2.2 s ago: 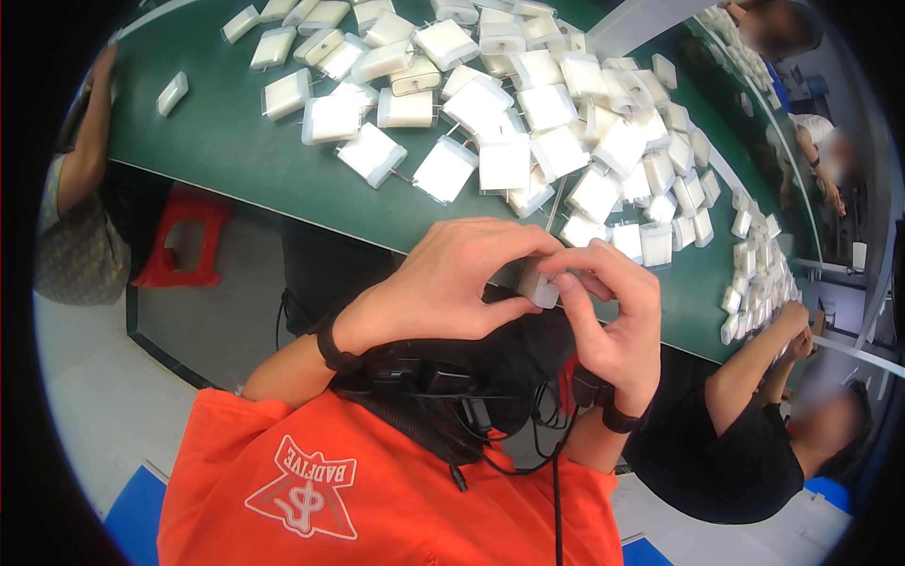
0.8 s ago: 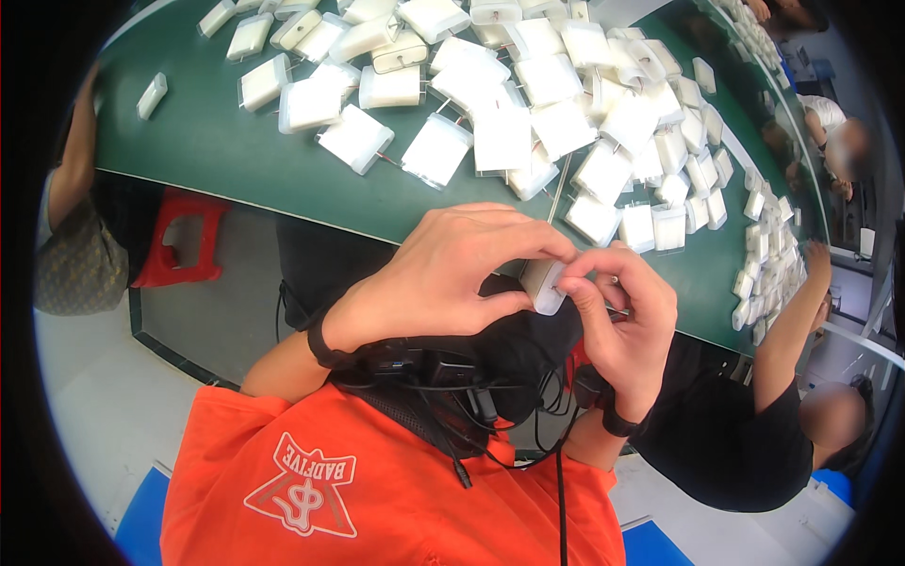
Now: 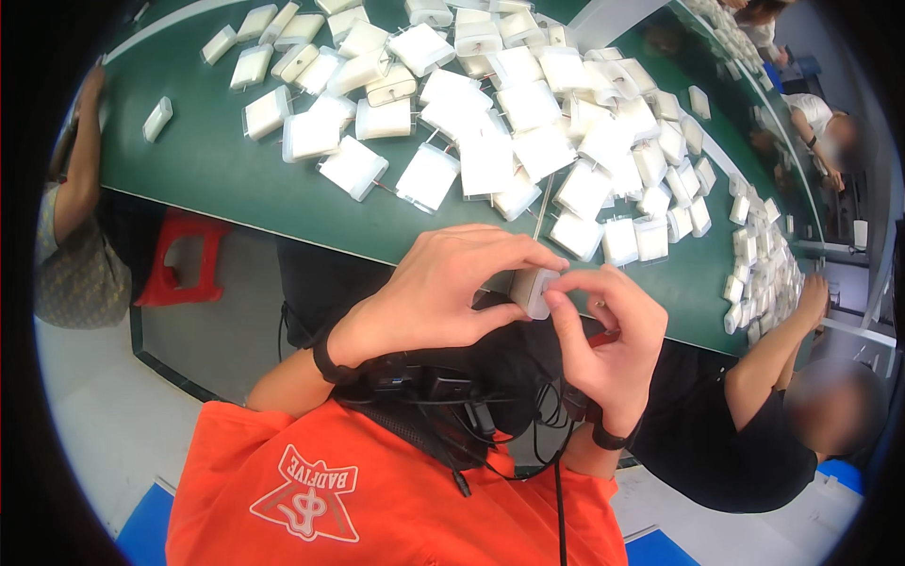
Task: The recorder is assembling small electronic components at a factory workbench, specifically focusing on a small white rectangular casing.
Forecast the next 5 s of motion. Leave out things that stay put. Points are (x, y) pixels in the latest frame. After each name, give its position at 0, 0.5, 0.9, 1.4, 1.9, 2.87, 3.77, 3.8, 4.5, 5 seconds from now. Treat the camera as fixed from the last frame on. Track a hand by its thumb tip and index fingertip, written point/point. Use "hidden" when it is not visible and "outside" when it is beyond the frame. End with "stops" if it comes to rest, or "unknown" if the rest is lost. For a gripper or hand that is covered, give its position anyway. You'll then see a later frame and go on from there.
thin metal pick tool: hidden (616, 282) (626, 289) (595, 278) (593, 278) (610, 278) (585, 276) stops
right hand: (551, 299)/(557, 289) (577, 268)/(579, 257) (620, 275)/(607, 266) (587, 269)/(588, 263) (580, 269)/(583, 265) (601, 262)/(599, 264) (566, 266)/(574, 268) stops

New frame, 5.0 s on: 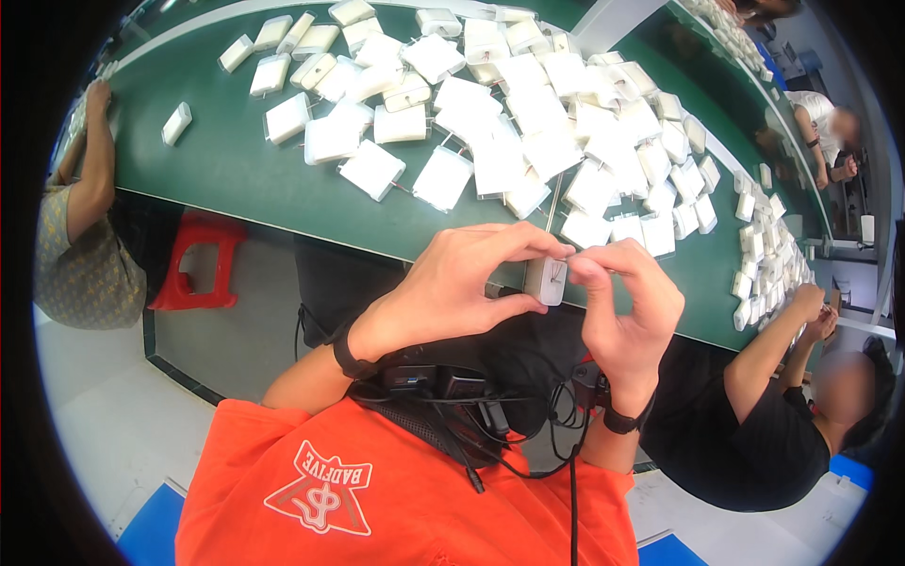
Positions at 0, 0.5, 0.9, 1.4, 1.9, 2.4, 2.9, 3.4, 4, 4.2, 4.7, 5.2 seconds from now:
white charger casing: (547, 280) (551, 279) (457, 319) hidden hidden hidden hidden hidden hidden hidden hidden (704, 71)
white charger casing: hidden hidden outside outside outside outside (431, 247) (531, 266) stops
thin metal pick tool: (591, 265) (647, 245) hidden hidden hidden hidden hidden (636, 281) hidden hidden hidden hidden
left hand: (535, 304)/(556, 250) (537, 303)/(559, 251) (453, 325)/(500, 234) outside outside outside (392, 277)/(438, 211) (516, 291)/(524, 241) (521, 289)/(536, 234) (522, 290)/(538, 236) (519, 293)/(537, 238) (516, 296)/(537, 242)
right hand: (577, 256)/(581, 257) (655, 223)/(641, 233) (648, 269)/(633, 274) (629, 247)/(617, 255) (628, 252)/(619, 259) (624, 245)/(613, 250) (638, 250)/(625, 255) (652, 273)/(627, 275) (544, 272)/(553, 256) (556, 274)/(561, 253) (548, 245)/(553, 232) (550, 250)/(557, 234)

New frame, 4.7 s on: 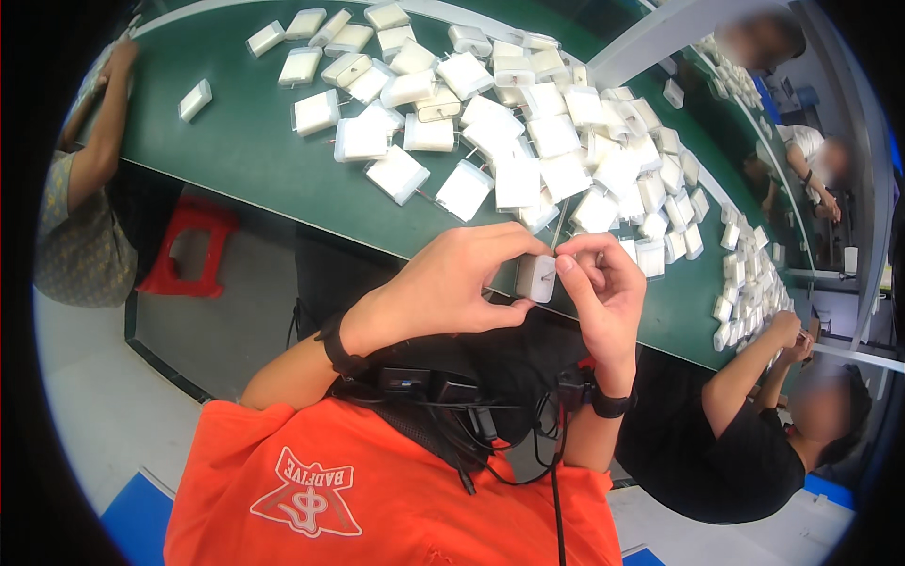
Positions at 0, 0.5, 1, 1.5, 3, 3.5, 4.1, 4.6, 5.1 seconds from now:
white charger casing: (536, 277) (535, 280) (537, 281) (535, 281) (535, 286) (536, 285) (534, 284) (547, 288) (558, 292)
thin metal pick tool: hidden hidden hidden hidden (593, 275) (594, 273) (589, 270) (562, 273) hidden
right hand: (553, 262)/(559, 250) (554, 266)/(561, 252) (556, 265)/(565, 250) (550, 270)/(557, 256) (594, 264)/(590, 267) (595, 263)/(591, 269) (587, 261)/(584, 269) (576, 243)/(569, 250) (545, 282)/(536, 276)

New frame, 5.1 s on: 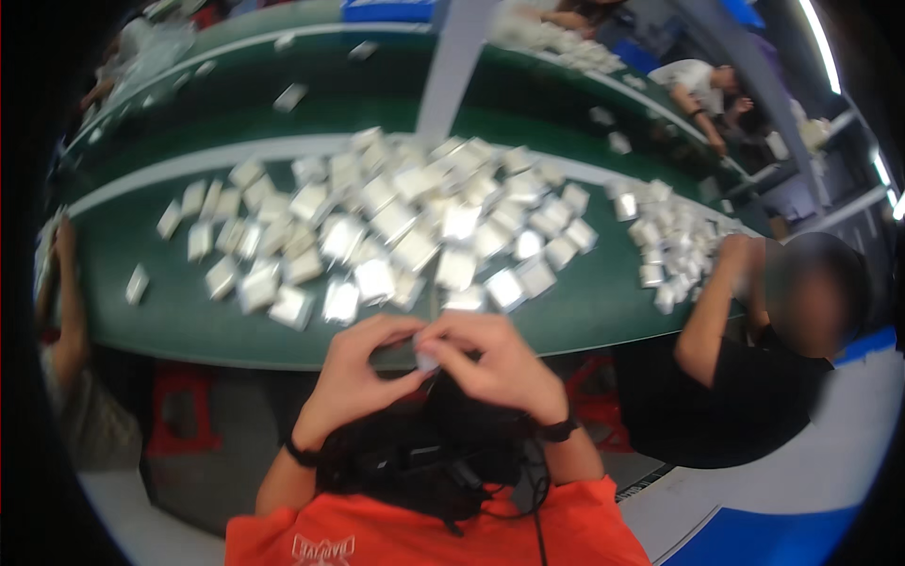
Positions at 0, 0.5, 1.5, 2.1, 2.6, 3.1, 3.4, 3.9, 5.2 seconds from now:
white charger casing: (426, 354) (426, 357) (437, 373) (438, 369) (440, 367) (440, 367) (441, 368) (441, 369) (438, 359)
left hand: (426, 371)/(421, 327) (422, 378)/(422, 324) (425, 382)/(434, 353) (426, 389)/(419, 351) (430, 388)/(434, 335) (427, 386)/(437, 343) (427, 386)/(437, 342) (427, 388)/(438, 344) (428, 377)/(429, 332)
right hand: (431, 346)/(424, 344) (431, 334)/(435, 321) (442, 374)/(442, 362) (439, 347)/(441, 336) (460, 331)/(456, 329) (465, 349)/(455, 331) (467, 339)/(467, 335) (465, 335)/(465, 338) (458, 324)/(454, 331)

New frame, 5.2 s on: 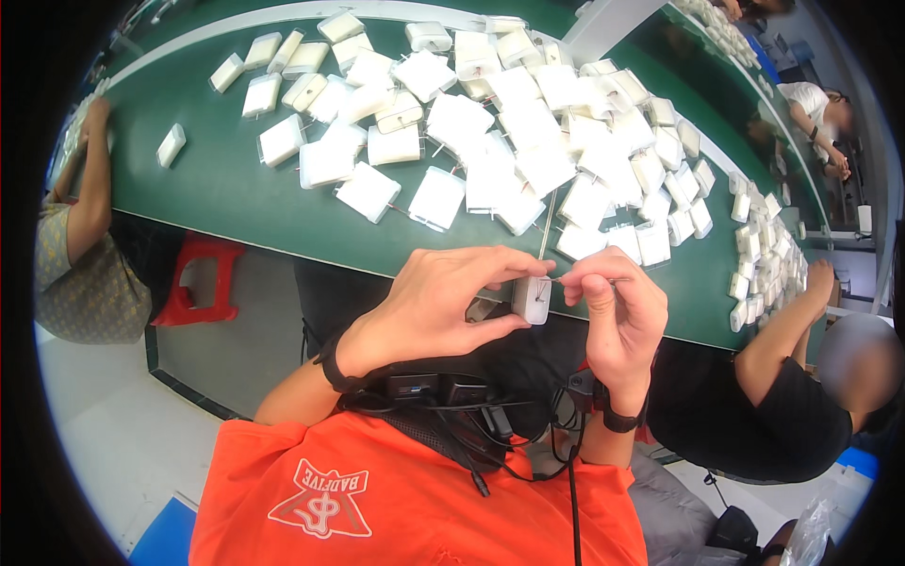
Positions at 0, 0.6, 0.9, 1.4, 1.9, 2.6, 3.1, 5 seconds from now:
white charger casing: (532, 299) (534, 307) (533, 301) (493, 345) outside (682, 38) stops
white charger casing: hidden hidden hidden (658, 48) (658, 48) (658, 48) (686, 74) (518, 267)
thin metal pick tool: (587, 280) (572, 285) (558, 241) (660, 284) (635, 271) hidden hidden hidden
left hand: (511, 315)/(535, 266) (509, 320)/(533, 270) (510, 321)/(530, 268) (491, 372)/(527, 322) outside outside (301, 117)/(320, 48) (507, 300)/(525, 252)
right hand: (578, 270)/(570, 276) (562, 277)/(562, 282) (550, 246)/(547, 253) (673, 275)/(652, 283) (637, 265)/(617, 273) (700, 84)/(703, 96) (674, 75)/(686, 86) (525, 286)/(536, 274)

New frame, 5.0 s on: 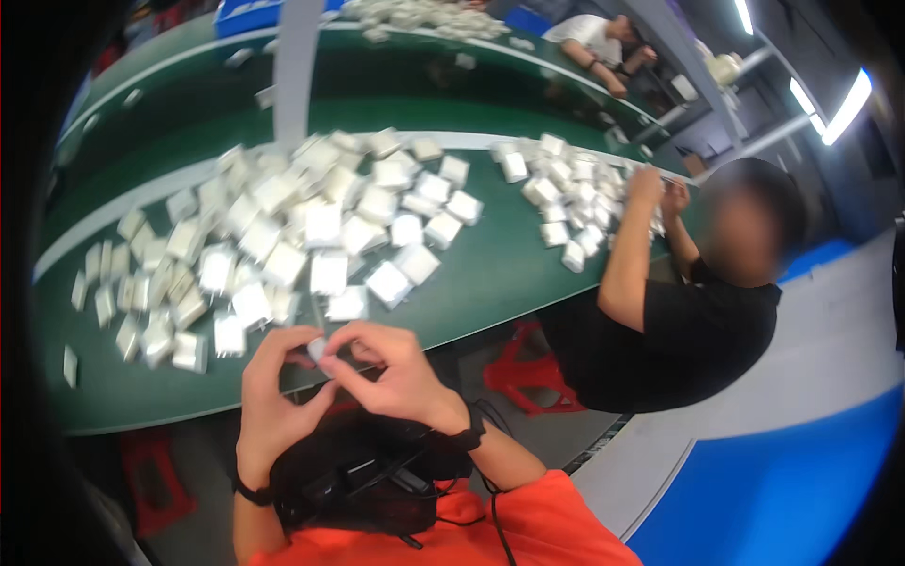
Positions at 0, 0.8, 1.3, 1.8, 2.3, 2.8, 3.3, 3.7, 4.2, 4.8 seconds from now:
white charger casing: (318, 350) (324, 360) (321, 357) (323, 354) (321, 365) stops
left hand: (330, 378)/(315, 336) (338, 364)/(335, 327) (339, 363)/(332, 329) (343, 360)/(333, 327) (348, 370)/(340, 335) (351, 383)/(325, 337) (358, 383)/(334, 332) (361, 389)/(338, 339) (363, 389)/(322, 329) (355, 384)/(335, 330)
right hand: (329, 361)/(329, 348) (346, 349)/(341, 337) (343, 348)/(333, 333) (336, 336)/(333, 324) (344, 355)/(344, 346) (330, 344)/(331, 334) (342, 344)/(345, 335) (347, 343)/(347, 331) (343, 353)/(337, 347) (348, 331)/(355, 326)

